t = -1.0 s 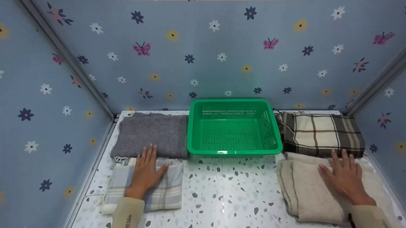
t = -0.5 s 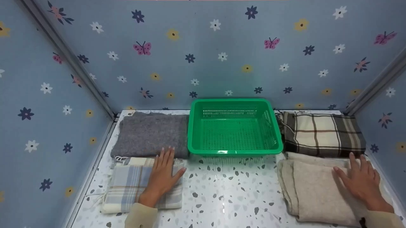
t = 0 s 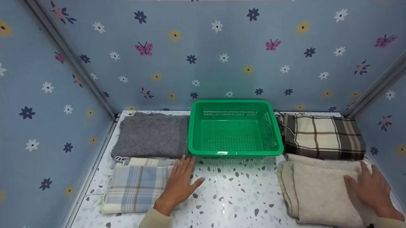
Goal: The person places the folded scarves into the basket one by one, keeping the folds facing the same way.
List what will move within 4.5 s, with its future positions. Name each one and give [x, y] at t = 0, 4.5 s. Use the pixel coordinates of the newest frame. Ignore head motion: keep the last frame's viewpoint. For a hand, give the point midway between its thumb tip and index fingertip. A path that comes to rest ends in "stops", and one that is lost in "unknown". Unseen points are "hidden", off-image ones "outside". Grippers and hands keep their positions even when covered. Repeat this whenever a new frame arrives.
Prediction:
beige folded scarf: [328, 191] [319, 193]
left hand: [195, 164] [250, 176]
right hand: [351, 163] [351, 179]

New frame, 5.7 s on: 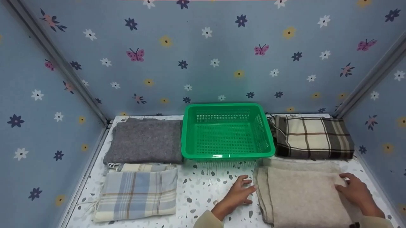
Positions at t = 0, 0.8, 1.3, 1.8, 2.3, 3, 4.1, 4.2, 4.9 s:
beige folded scarf: [305, 194] [298, 196] [294, 196] [289, 197] [285, 198] [278, 198] [270, 198] [269, 198] [262, 198]
left hand: [247, 178] [244, 177] [244, 178] [243, 178] [241, 178] [234, 177] [227, 178] [226, 178] [218, 176]
right hand: [333, 178] [325, 178] [321, 179] [315, 179] [309, 179] [303, 179] [295, 179] [295, 179] [288, 180]

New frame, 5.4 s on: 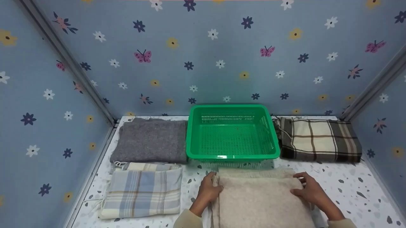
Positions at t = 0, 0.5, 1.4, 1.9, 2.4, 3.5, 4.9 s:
beige folded scarf: [260, 199] [255, 200] [251, 200] [251, 200] [251, 199] [251, 199] [247, 192]
left hand: [216, 176] [210, 176] [205, 176] [207, 176] [208, 175] [208, 176] [202, 170]
right hand: [288, 179] [282, 177] [278, 177] [279, 175] [278, 174] [279, 173] [280, 167]

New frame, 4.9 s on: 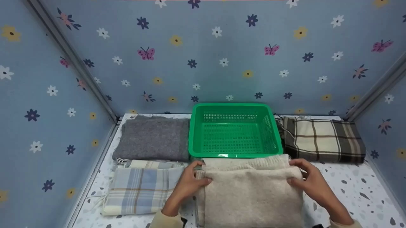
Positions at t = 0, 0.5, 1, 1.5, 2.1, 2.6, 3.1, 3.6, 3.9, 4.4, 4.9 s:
beige folded scarf: [249, 191] [249, 181] [246, 168] [244, 154] [243, 136] [243, 124] [242, 120] [239, 126] [238, 127] [235, 129] [235, 130]
left hand: [205, 169] [202, 161] [198, 149] [195, 135] [193, 117] [193, 108] [193, 107] [194, 115] [194, 118] stops
right hand: [283, 167] [286, 160] [284, 150] [284, 136] [283, 120] [284, 110] [281, 107] [274, 114] [272, 117] [267, 119] [264, 118]

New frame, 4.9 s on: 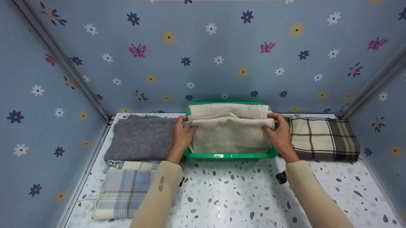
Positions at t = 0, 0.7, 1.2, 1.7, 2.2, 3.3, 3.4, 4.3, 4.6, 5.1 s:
left hand: [189, 119] [189, 122] [194, 127] [205, 133] [222, 148] [244, 170] [244, 171] [252, 172] [253, 173] [256, 175]
right hand: [260, 117] [260, 118] [270, 120] [286, 126] [302, 136] [331, 147] [334, 148] [334, 150] [332, 151] [333, 155]

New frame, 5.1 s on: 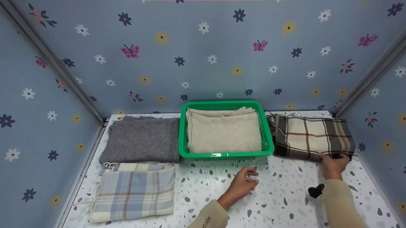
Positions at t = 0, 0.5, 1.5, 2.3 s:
brown and cream plaid scarf: [311, 137] [313, 142] [314, 157] [311, 170]
left hand: [252, 172] [257, 179] [262, 184] [268, 185]
right hand: [327, 151] [329, 156] [333, 171] [333, 183]

